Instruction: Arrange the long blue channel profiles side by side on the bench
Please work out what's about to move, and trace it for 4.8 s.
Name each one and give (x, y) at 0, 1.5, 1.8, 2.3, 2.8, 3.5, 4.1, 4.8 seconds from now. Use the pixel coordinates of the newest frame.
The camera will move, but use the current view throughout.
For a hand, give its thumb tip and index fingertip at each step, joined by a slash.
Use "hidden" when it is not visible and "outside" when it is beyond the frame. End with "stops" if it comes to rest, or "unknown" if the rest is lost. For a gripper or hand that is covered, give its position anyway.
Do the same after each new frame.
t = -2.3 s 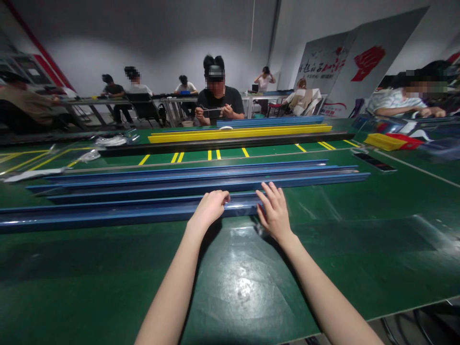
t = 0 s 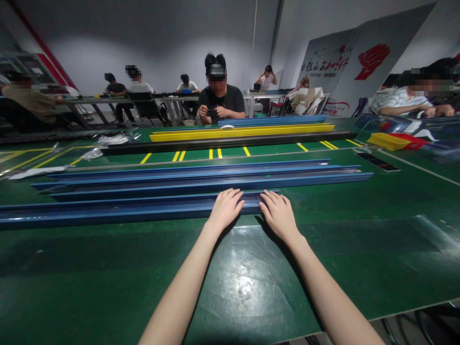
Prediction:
left hand: (244, 201)/(244, 193) (231, 195)/(230, 191) (239, 198)/(242, 194) (234, 196)/(236, 195) (239, 196)/(238, 194) (252, 212)/(252, 195) (230, 213)/(234, 197) (245, 218)/(248, 195)
right hand: (260, 204)/(260, 196) (263, 202)/(264, 198) (250, 210)/(250, 199) (269, 200)/(268, 194) (264, 201)/(265, 194) (266, 201)/(264, 195) (266, 200)/(267, 192) (258, 206)/(260, 195)

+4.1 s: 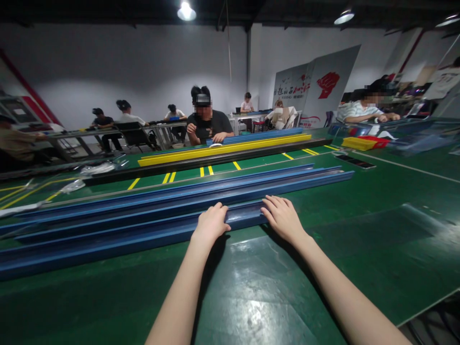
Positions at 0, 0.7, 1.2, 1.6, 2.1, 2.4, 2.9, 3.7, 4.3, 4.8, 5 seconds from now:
left hand: (227, 228)/(229, 211) (244, 232)/(244, 207) (238, 232)/(241, 210) (233, 231)/(232, 214) (228, 229)/(225, 215) (233, 227)/(231, 212) (232, 234)/(242, 209) (229, 236)/(229, 207) (240, 244)/(243, 209) (234, 238)/(235, 212) (232, 235)/(231, 212)
right hand: (262, 210)/(261, 202) (254, 217)/(255, 205) (258, 215)/(256, 205) (266, 208)/(265, 201) (261, 212)/(262, 204) (255, 217)/(255, 206) (260, 214)/(258, 204) (264, 211)/(263, 203) (254, 219)/(253, 207) (263, 213)/(261, 204) (257, 217)/(256, 207)

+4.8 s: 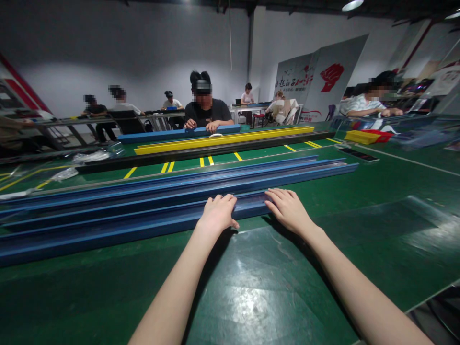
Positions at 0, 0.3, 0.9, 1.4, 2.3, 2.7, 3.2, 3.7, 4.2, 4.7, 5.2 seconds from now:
left hand: (237, 228)/(238, 202) (235, 224)/(233, 202) (247, 209)/(243, 210) (253, 208)/(248, 209) (252, 210)/(251, 204) (253, 212)/(251, 204) (254, 211)/(250, 205) stops
right hand: (267, 203)/(265, 194) (261, 207)/(259, 197) (283, 190)/(279, 186) (286, 188)/(280, 193) (278, 190)/(281, 197) (279, 189)/(281, 196) (278, 191)/(281, 197) (277, 193)/(281, 199) (277, 195)/(281, 201) stops

